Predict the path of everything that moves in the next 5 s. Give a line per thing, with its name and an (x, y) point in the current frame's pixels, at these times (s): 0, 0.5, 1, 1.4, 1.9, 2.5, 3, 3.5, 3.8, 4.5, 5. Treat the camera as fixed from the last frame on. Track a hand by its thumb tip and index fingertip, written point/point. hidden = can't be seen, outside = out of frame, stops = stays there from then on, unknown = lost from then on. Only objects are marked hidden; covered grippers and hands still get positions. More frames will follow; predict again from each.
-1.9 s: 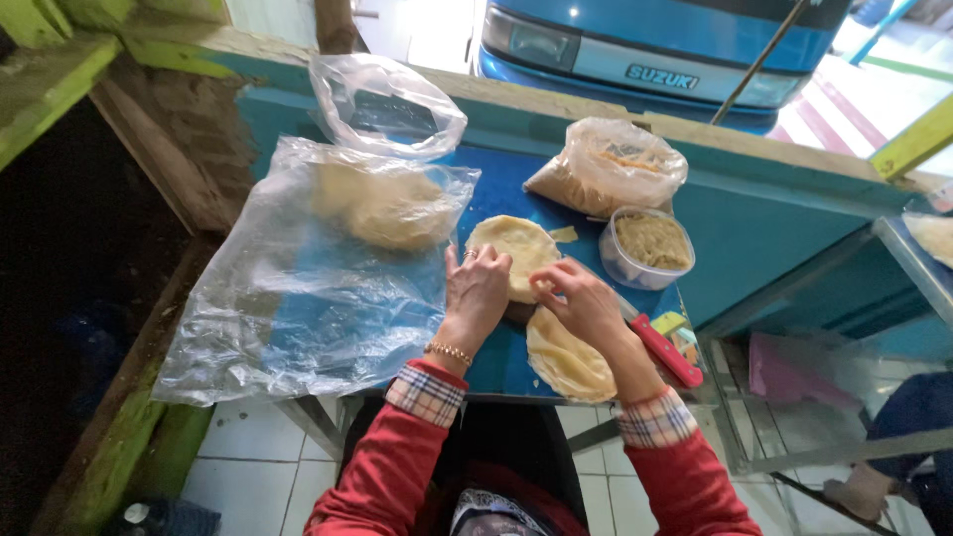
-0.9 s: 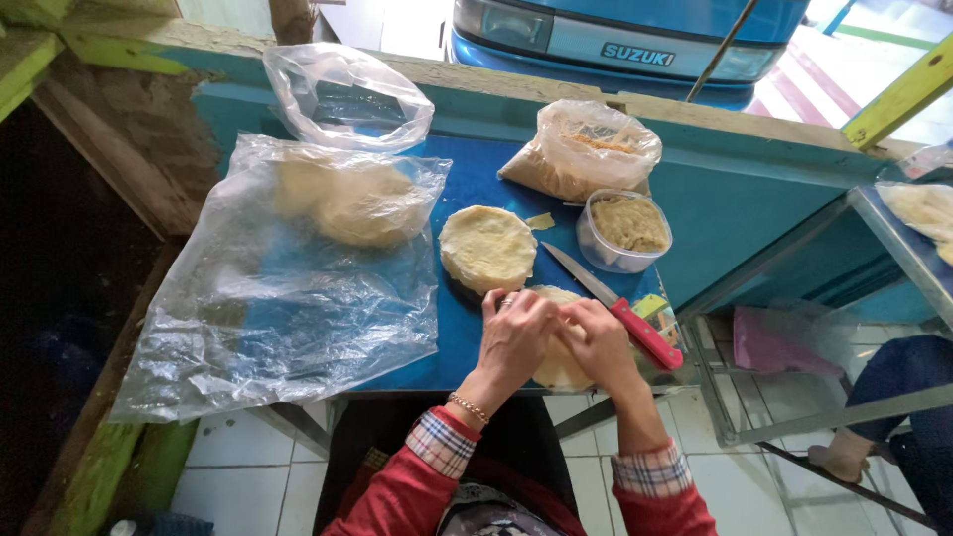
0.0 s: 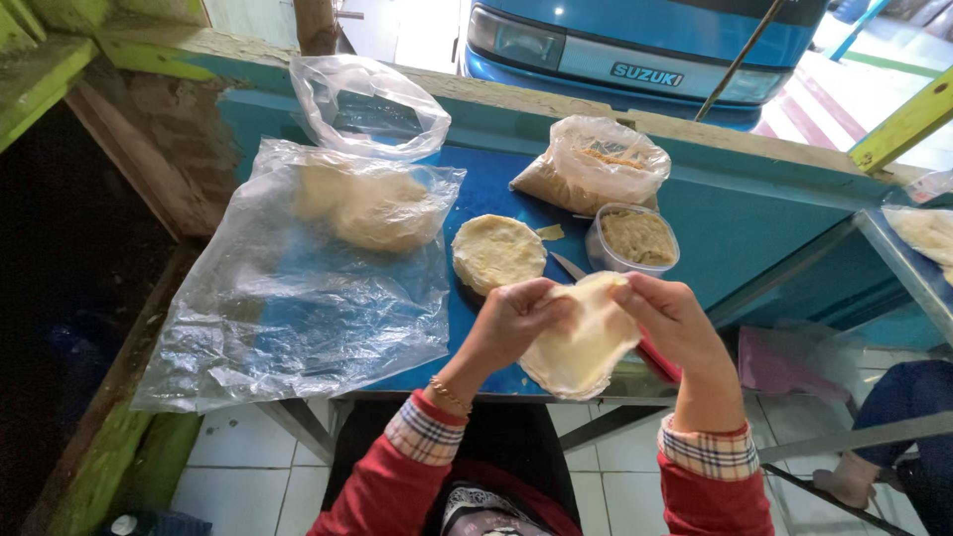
thin round pastry wrapper: (582, 335) (524, 248) (503, 259) (501, 254) stops
left hand: (572, 306)/(575, 289) (502, 214)/(507, 210) (480, 262)/(485, 260) (487, 280)/(485, 277) (503, 331)/(511, 314) (515, 369)/(518, 349) (519, 391)/(529, 375) (543, 363)/(520, 337) (543, 361)/(526, 323) (539, 363)/(527, 324) (535, 367)/(533, 327)
right hand: (619, 294)/(607, 292) (566, 213)/(559, 206) (537, 274)/(530, 268) (537, 281)/(534, 271) (579, 360)/(577, 343) (575, 394)/(576, 383) (541, 378)/(547, 374) (559, 362)/(560, 361) (555, 365)/(558, 358) (576, 333)/(576, 331) (559, 341)/(563, 336)

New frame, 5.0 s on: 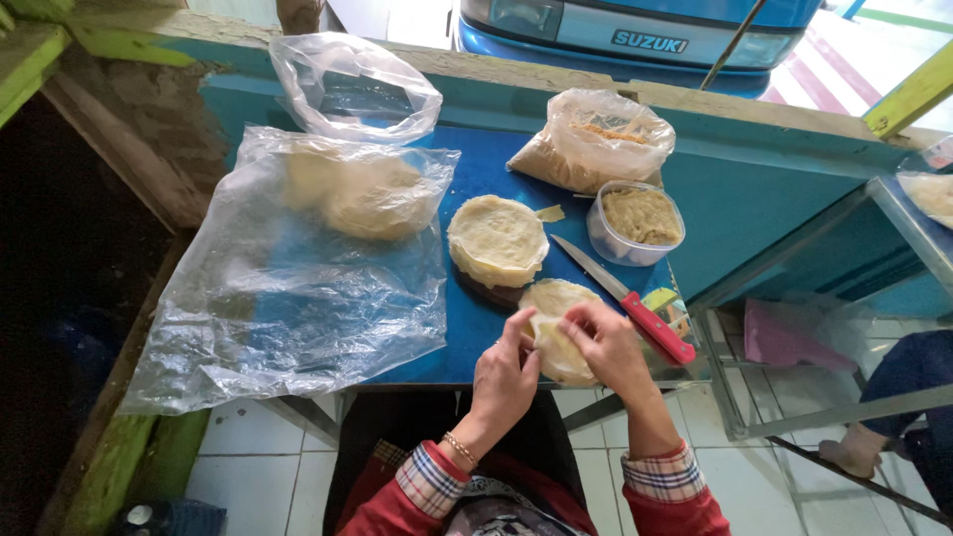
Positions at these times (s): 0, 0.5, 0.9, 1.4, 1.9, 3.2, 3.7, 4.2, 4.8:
thin round pastry wrapper: (560, 328) (556, 320) (555, 314) (576, 314) (639, 243) (502, 239) (507, 241) (505, 246) (499, 238)
left hand: (537, 353)/(533, 312) (535, 370)/(536, 346) (535, 371)/(540, 348) (534, 369)/(540, 350) (556, 299)/(539, 261) (465, 181)/(466, 179) (495, 221)/(491, 205) (494, 235)/(493, 232) (459, 202)/(461, 197)
right hand: (561, 326)/(565, 320) (547, 330)/(561, 318) (551, 312)/(559, 306) (609, 273)/(621, 279) (627, 216)/(632, 210) (507, 194)/(501, 184) (513, 211)/(515, 207) (537, 253)/(532, 243) (541, 298)/(515, 273)

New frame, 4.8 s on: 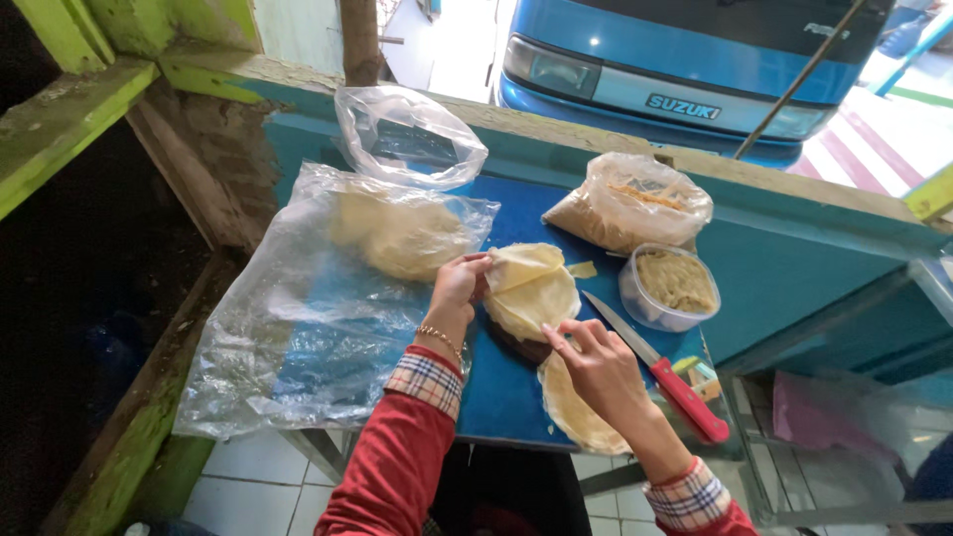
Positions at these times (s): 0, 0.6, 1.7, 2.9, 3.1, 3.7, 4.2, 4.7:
torn piece of pastry wrapper: hidden hidden (454, 317) (456, 334) (490, 344) (534, 352) (538, 291) (535, 323)
left hand: (493, 250)/(496, 245) (462, 264)/(460, 258) (429, 312)/(426, 305) (446, 332)/(443, 322) (488, 338)/(490, 333) (529, 317)/(534, 312) (521, 284)/(524, 290) (511, 325)/(519, 322)
right hand: (568, 355)/(544, 326) (532, 333)/(536, 321) (581, 287)/(578, 292) (552, 265)/(555, 261) (538, 263)/(542, 238) (559, 334)/(556, 322) (566, 296)/(559, 290) (569, 335)/(557, 320)

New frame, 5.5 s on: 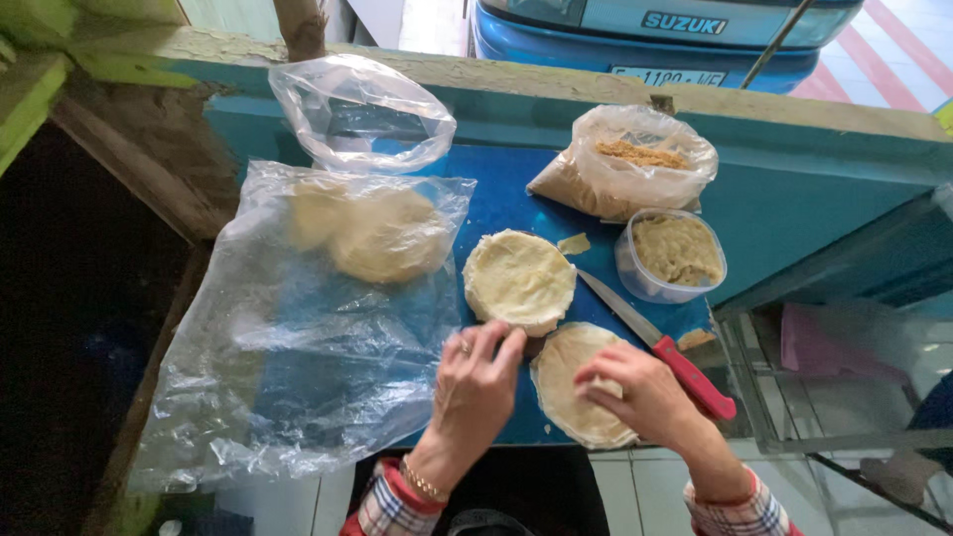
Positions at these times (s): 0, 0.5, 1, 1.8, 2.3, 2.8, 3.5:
left hand: (512, 358)/(518, 336) (526, 429)/(537, 413) (531, 436)/(546, 415) (517, 412)/(527, 400) (509, 393)/(520, 385) (549, 363)/(535, 364) (549, 368)/(543, 368)
right hand: (578, 394)/(581, 379) (573, 428)/(583, 414) (564, 416)/(573, 407) (541, 370)/(555, 369) (541, 374)/(553, 370) (562, 364)/(570, 361) (599, 369)/(588, 355)

